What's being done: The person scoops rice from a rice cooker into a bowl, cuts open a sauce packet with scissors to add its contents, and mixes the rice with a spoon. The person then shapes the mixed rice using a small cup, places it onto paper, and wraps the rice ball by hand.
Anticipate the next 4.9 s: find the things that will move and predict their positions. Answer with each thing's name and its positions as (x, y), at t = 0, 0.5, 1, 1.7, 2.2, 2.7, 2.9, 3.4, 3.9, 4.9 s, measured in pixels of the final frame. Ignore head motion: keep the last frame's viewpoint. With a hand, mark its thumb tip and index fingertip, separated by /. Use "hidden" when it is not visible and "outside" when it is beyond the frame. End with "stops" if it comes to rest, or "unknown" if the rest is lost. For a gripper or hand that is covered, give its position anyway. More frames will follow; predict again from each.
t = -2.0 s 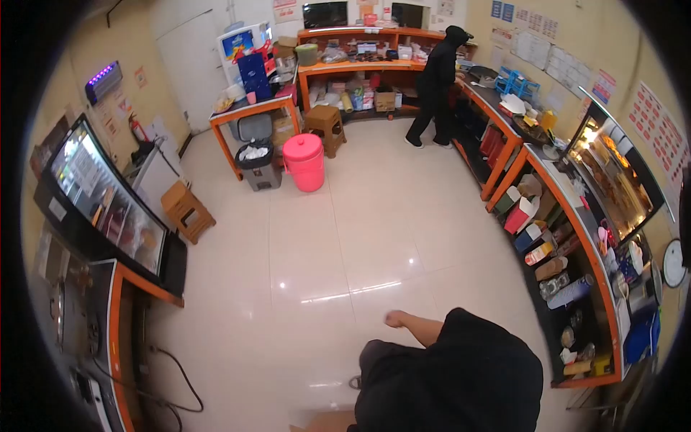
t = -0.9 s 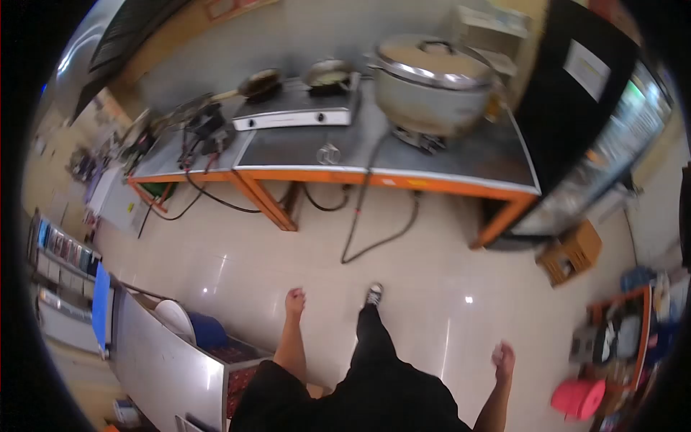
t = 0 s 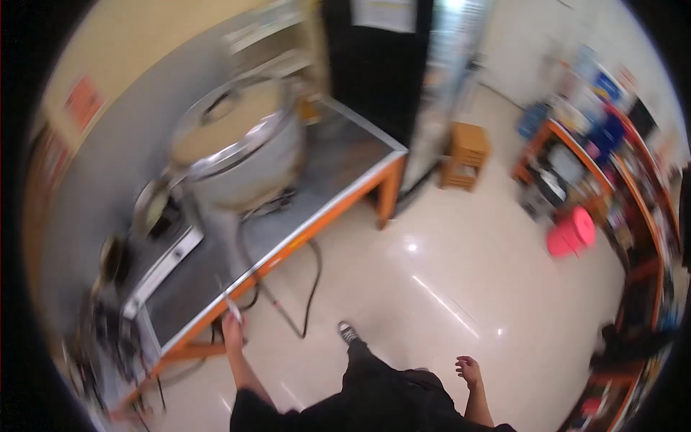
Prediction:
grey-handled scissors: (232, 309) (535, 397) outside hidden hidden hidden hidden hidden hidden hidden
left hand: (239, 317)/(240, 314) (519, 399)/(522, 396) (565, 428)/(562, 428) unknown
right hand: (459, 362)/(456, 358) (533, 397)/(535, 388) outside unknown

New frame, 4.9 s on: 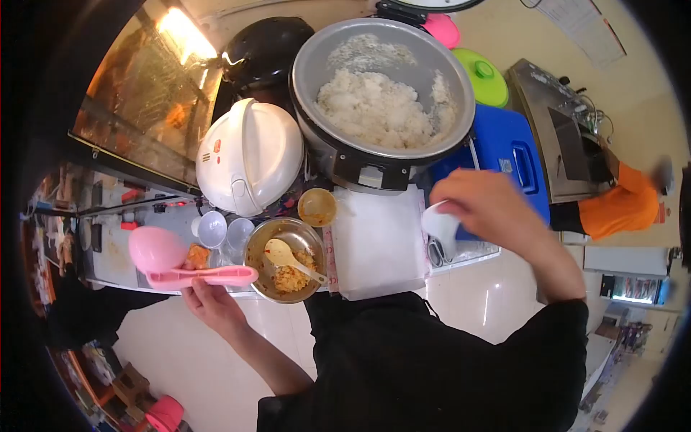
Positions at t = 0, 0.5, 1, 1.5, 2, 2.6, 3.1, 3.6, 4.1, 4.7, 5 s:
pink rice scoop: (167, 259) (241, 230) (382, 57) (378, 81) (375, 123) (379, 113) (402, 48) (389, 91) (383, 127) (385, 107) (379, 113)
white rice paddle: (441, 225) (430, 204) (423, 201) stops
left hand: (192, 282)/(185, 266) (269, 261)/(262, 243) (368, 215)/(356, 169) (352, 182)/(329, 161) (352, 180)/(329, 161) (294, 228)/(278, 210) (262, 284)/(260, 281) (256, 285)/(259, 280) stops
right hand: (445, 203)/(445, 199) (432, 220)/(433, 208) (438, 95)/(427, 67) (395, 78)/(400, 80) (392, 117)/(393, 128) (400, 98)/(406, 109) (430, 74)/(421, 85) (421, 100)/(427, 117) (396, 117)/(421, 128) (407, 104)/(423, 125) (411, 134)/(425, 165)

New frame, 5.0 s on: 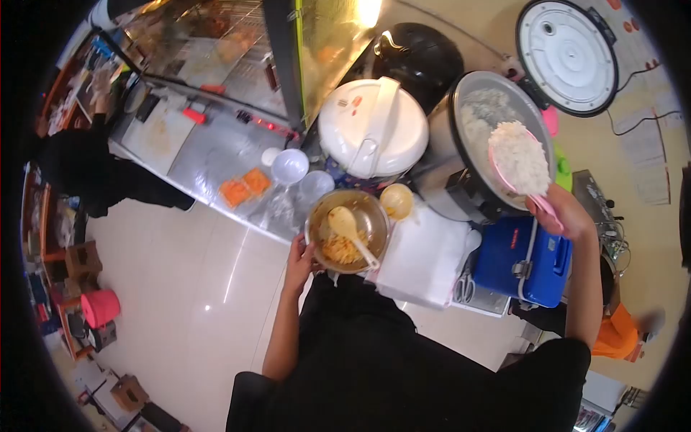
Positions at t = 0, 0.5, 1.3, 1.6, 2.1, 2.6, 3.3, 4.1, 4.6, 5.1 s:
pink rice scoop: (521, 164) (358, 229) (365, 230) (363, 228) (359, 243) (478, 187) (482, 149) stops
orange sauce packet: (256, 181) (256, 181) (256, 181) (256, 181) (256, 181) (256, 181) (249, 172) (242, 160) (247, 161) (248, 155)
left hand: (312, 244)/(310, 236) (313, 245)/(313, 242) (312, 244)/(312, 241) (313, 244)/(312, 240) (313, 244)/(312, 241) (288, 239)/(289, 234) (266, 183)/(264, 174) (227, 163)/(224, 159) (250, 174)/(248, 167) (248, 168)/(239, 159)
right hand: (535, 189)/(532, 212) (372, 249)/(378, 247) (374, 241)/(373, 233) (369, 240)/(369, 232) (371, 250)/(371, 242) (507, 230)/(507, 216) (505, 260)/(501, 252) (463, 266)/(472, 257) (460, 273)/(469, 264) (412, 231)/(413, 217)

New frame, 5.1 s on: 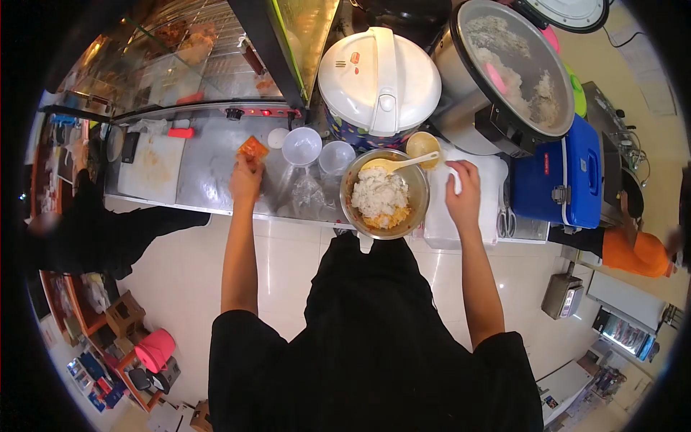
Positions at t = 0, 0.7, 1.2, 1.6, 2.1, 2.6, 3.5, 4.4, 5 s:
grey-handled scissors: (505, 218) (505, 218) (505, 218) (506, 216) (506, 215) (517, 258) (380, 250) (365, 237) (339, 240)
cream plastic spoon: (387, 165) (392, 193) (390, 179) stops
orange sauce packet: (253, 150) (253, 143) (251, 135) (231, 157) (314, 212) (320, 213) (341, 242) (322, 260) (324, 262)
left hand: (258, 163)/(245, 157) (259, 160)/(249, 155) (256, 140)/(245, 138) (216, 164)/(223, 152) (302, 211)/(293, 208) (309, 221)/(298, 221) (332, 250)/(329, 234) (312, 249)/(312, 243) (327, 254)/(325, 248)
right hand: (451, 179)/(449, 164) (423, 213)/(415, 204) (445, 211)/(443, 195) (511, 220)/(515, 213) (503, 221)/(513, 211) (505, 266)/(520, 254) (357, 250)/(376, 231) (338, 249)/(347, 230) (342, 257)/(344, 239)

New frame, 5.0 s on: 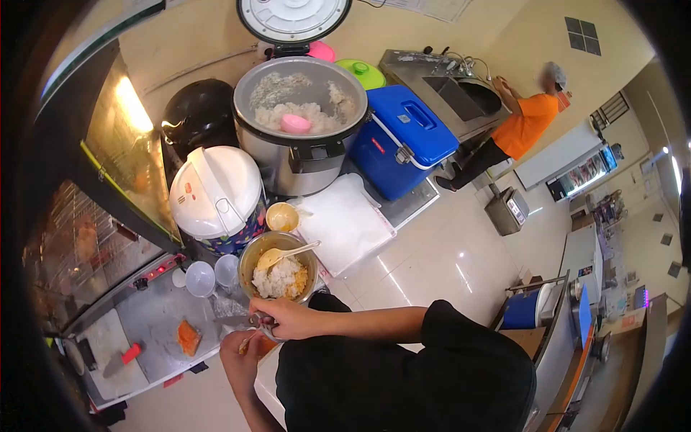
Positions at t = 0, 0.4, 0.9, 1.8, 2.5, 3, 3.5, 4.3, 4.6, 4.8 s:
grey-handled scissors: (259, 322) (260, 320) (256, 307) (276, 296) (378, 295) (520, 383) outside outside (446, 419) (449, 397)
orange sauce packet: (262, 345) (274, 340) (268, 328) (259, 307) (346, 298) (499, 370) outside (486, 389) (474, 345) (444, 358)
left hand: (260, 337)/(256, 335) (266, 330)/(261, 327) (265, 321)/(259, 323) (251, 295)/(253, 292) (351, 289)/(351, 289) (505, 373)/(501, 373) outside (491, 387)/(486, 388) (478, 343)/(475, 344) (449, 351)/(446, 350)
right hand: (269, 331)/(258, 317) (273, 322)/(259, 312) (262, 313)/(258, 301) (291, 314)/(281, 287) (370, 319)/(373, 301) (495, 387)/(491, 386) outside outside (428, 419)/(429, 421) (435, 398)/(437, 394)

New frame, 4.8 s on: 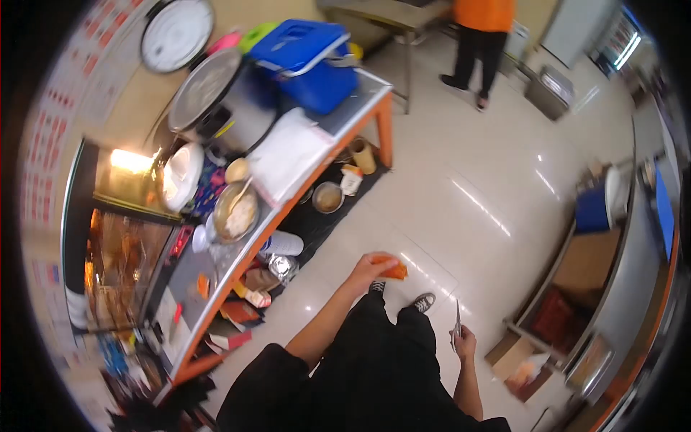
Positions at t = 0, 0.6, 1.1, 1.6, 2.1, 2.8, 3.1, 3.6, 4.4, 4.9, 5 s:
grey-handled scissors: (457, 329) (278, 222) (215, 275) hidden hidden hidden hidden (200, 256) stops
orange sauce packet: (391, 268) (281, 311) (280, 325) (379, 266) (528, 316) (538, 320) (521, 314) (369, 327) (207, 218) (236, 219) (238, 219)
thin plastic packet strip: hidden hidden hidden hidden (591, 384) (552, 409) hidden hidden hidden hidden hidden
left hand: (393, 258)/(397, 258) (277, 306)/(281, 304) (275, 321)/(280, 320) (380, 261)/(383, 263) (533, 308)/(527, 310) (542, 313)/(539, 314) (523, 309)/(522, 307) (351, 321)/(364, 317) (199, 227)/(208, 222) (233, 224)/(240, 221) (234, 222)/(242, 220)
right hand: (449, 330)/(455, 324) (256, 228)/(245, 218) (210, 278)/(202, 274) (552, 312)/(555, 309) (591, 384)/(591, 385) (554, 412)/(551, 415) (533, 392)/(529, 394) (369, 342)/(362, 326) (213, 223)/(212, 219) (232, 218)/(241, 221) (235, 218)/(244, 221)

